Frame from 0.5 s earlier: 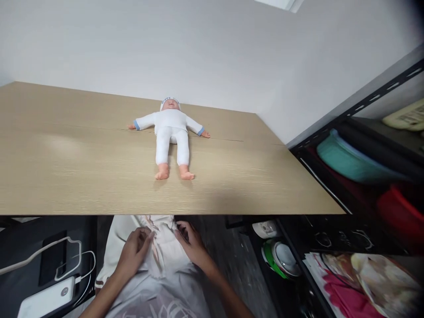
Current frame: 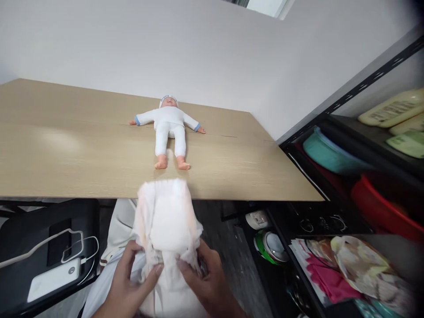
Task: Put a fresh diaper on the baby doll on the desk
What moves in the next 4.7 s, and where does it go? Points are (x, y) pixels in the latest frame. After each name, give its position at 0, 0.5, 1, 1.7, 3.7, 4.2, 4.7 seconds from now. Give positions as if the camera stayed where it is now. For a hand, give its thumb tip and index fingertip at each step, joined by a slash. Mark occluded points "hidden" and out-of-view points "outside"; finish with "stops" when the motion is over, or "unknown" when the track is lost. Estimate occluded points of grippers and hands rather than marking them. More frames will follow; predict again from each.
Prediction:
baby doll in white outfit: (170, 125) (170, 125) (170, 125) (170, 125) (170, 113) (166, 111) (168, 122)
white disposable diaper: (169, 247) (167, 221) (167, 220) (169, 221) hidden hidden (168, 147)
left hand: (158, 260)/(146, 248) (168, 222)/(168, 214) (169, 223)/(167, 215) (171, 222)/(169, 215) (185, 119)/(186, 110) (181, 125)/(183, 116) (162, 146)/(165, 139)
right hand: (177, 262)/(178, 253) (174, 216)/(173, 213) (187, 190)/(183, 181) (196, 186)/(193, 175) unknown

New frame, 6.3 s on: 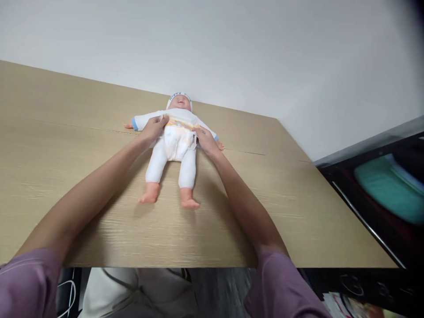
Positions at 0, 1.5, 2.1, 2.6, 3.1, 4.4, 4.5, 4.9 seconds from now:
white disposable diaper: (178, 142) (176, 162) (175, 164) (172, 156) (168, 158) (169, 158) (168, 161) (173, 162)
left hand: (176, 112)/(168, 124) (195, 161)/(193, 143) (195, 161)/(193, 140) (142, 150)/(142, 145) (141, 147)/(129, 151) (160, 135)/(153, 130) (166, 152)/(159, 151) (167, 183)/(160, 173)
right hand: (191, 122)/(192, 132) (207, 146)/(208, 154) (194, 160)/(187, 144) (192, 163)/(185, 144) (158, 142)/(156, 133) (181, 141)/(170, 131) (179, 161)/(172, 159) (181, 190)/(179, 188)

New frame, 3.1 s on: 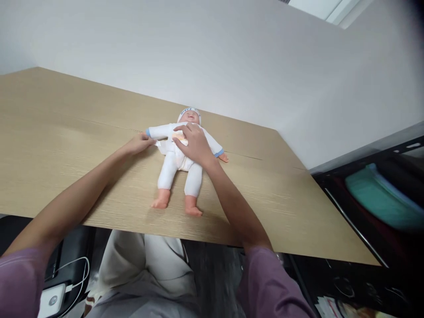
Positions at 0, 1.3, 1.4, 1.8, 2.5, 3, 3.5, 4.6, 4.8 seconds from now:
left hand: (159, 143)/(149, 146) (177, 134)/(171, 129) (182, 146)/(175, 145) (180, 171)/(174, 164) (180, 165)/(174, 164) (177, 165)/(172, 157) (178, 165)/(173, 156) (181, 159)/(177, 160) (181, 158)/(176, 158)
right hand: (175, 139)/(173, 132) (193, 140)/(185, 131) (191, 154)/(187, 152) (190, 179)/(189, 177) (187, 170)/(185, 170) (188, 168)/(193, 165) (190, 164)/(194, 167) stops

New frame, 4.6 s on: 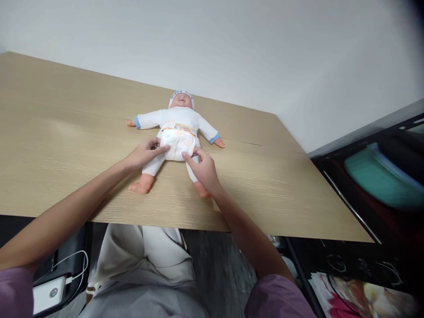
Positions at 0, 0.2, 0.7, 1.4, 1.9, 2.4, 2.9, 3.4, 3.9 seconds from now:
baby doll in white outfit: (179, 133) (179, 133) (179, 133) (180, 135) (204, 212) (167, 302) (167, 317) (167, 317) (161, 307)
white disposable diaper: (178, 144) (176, 144) (179, 143) (179, 143) (217, 232) (183, 301) (186, 314) outside outside
left hand: (172, 146)/(169, 149) (172, 146)/(168, 147) (156, 133)/(155, 139) (165, 123)/(155, 118) (149, 217)/(136, 192) outside/(111, 313) outside/(182, 302) outside (188, 315)/(183, 293)
right hand: (183, 151)/(189, 160) (184, 153)/(189, 157) (201, 144)/(202, 146) (200, 131)/(205, 130) (221, 172)/(216, 161) (175, 249)/(168, 238) (182, 273)/(178, 269) (175, 286)/(169, 263) outside

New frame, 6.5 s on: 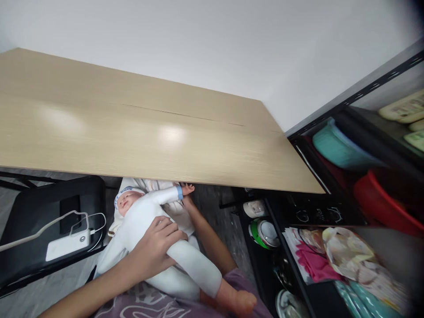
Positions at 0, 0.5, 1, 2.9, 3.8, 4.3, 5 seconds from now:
baby doll in white outfit: (156, 240) (156, 239) (156, 241) (151, 238) (148, 246) (170, 251) (180, 167)
white disposable diaper: hidden hidden (179, 215) hidden (185, 238) stops
left hand: (176, 248)/(185, 243) (175, 247)/(185, 242) (174, 248)/(186, 241) (177, 249)/(185, 241) (115, 246)/(111, 229) (127, 236)/(121, 212) (154, 150)/(149, 142)

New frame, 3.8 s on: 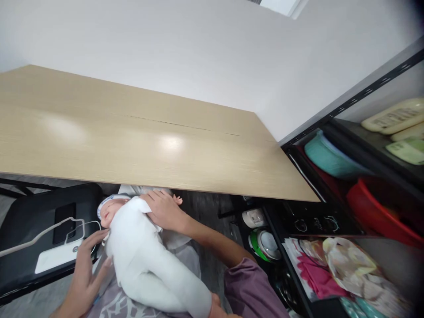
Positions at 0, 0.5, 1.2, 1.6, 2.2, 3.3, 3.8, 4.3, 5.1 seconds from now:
baby doll in white outfit: (142, 254) (164, 260) (177, 175) (174, 150) (178, 125) (176, 117) stops
white disposable diaper: (180, 247) (180, 247) (180, 247) (180, 247) hidden (170, 221) (168, 220) (173, 209) (170, 202)
left hand: (109, 255)/(106, 237) (122, 244)/(118, 219) (152, 158)/(148, 150) (154, 137)/(148, 132) (161, 116)/(154, 107) (159, 227)/(154, 222) (163, 209)/(159, 214) (170, 216)/(165, 205) (165, 216)/(165, 205)
right hand: (146, 208)/(141, 202) (182, 201)/(175, 185) (201, 163)/(203, 159) (193, 143)/(198, 141) (193, 121)/(198, 121) (180, 214)/(177, 206) (171, 214)/(172, 214) (183, 200)/(184, 195) (160, 183)/(165, 166)

